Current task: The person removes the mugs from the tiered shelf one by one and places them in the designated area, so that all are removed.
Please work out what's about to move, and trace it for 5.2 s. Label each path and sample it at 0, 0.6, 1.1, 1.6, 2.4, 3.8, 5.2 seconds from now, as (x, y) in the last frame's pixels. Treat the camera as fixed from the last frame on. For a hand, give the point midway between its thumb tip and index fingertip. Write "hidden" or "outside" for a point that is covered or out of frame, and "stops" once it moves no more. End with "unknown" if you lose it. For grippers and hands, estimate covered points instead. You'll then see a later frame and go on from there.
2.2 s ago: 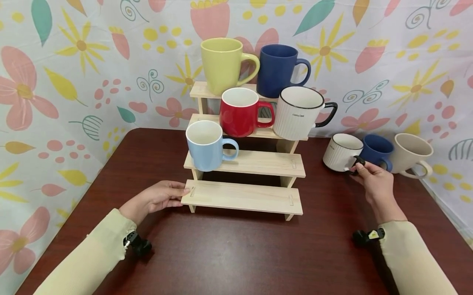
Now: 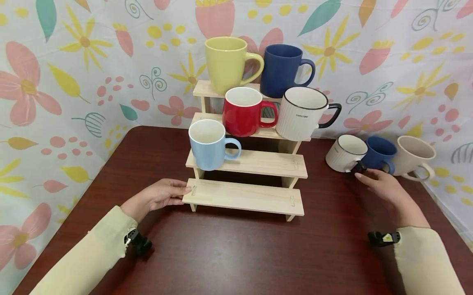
light blue mug: (208, 145) (208, 145) (208, 145) (208, 145) (207, 144) (223, 154) (320, 163)
right hand: (369, 172) (361, 155) (299, 150) (260, 146) (240, 143) (253, 168) (356, 183)

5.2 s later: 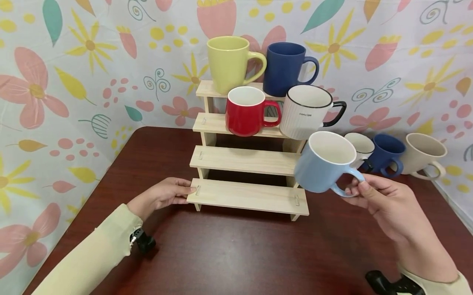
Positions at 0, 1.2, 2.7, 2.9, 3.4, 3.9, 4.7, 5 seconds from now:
light blue mug: (324, 162) (344, 161) (326, 153) (326, 152) (326, 152) stops
right hand: (362, 183) (374, 179) (342, 165) (341, 162) (340, 160) (338, 160) stops

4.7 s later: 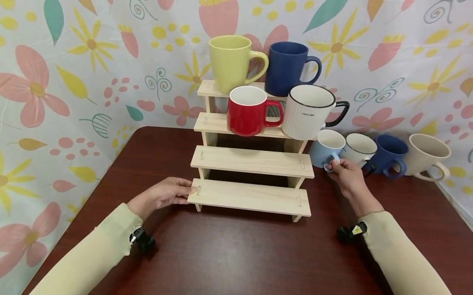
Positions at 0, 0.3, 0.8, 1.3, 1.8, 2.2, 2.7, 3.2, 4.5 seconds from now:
large white ribbed mug with black handle: (307, 111) (307, 111) (307, 111) (307, 111) (307, 111) (307, 111) (307, 111) hidden (344, 115)
right hand: (337, 162) (337, 162) (343, 158) (355, 148) (365, 128) (363, 116) (351, 114) unknown

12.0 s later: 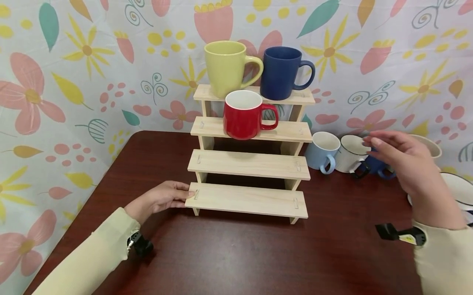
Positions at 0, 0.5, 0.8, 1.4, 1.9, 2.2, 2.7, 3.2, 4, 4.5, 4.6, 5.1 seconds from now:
red mug: (243, 115) (243, 115) (243, 115) (243, 115) (243, 114) (244, 115) (246, 120) (247, 125) (269, 147) (301, 158) (307, 159) (342, 171)
right hand: (377, 139) (318, 125) (301, 119) (283, 112) (276, 112) (276, 116) (277, 132) (273, 142) (300, 169) (337, 184) (342, 186) (377, 196)

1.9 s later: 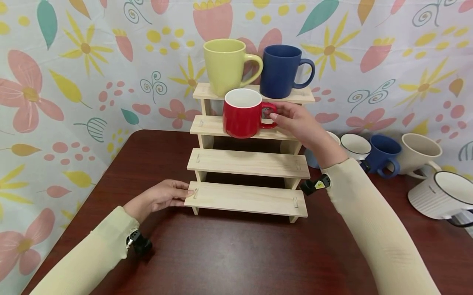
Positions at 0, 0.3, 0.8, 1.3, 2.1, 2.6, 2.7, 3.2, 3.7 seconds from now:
red mug: (242, 113) (243, 114) (245, 119) (247, 124) (268, 145) (301, 157) (307, 157) (342, 170) (367, 178)
right hand: (275, 110) (276, 115) (276, 131) (273, 140) (300, 168) (337, 183) (342, 185) (377, 195) (402, 201)

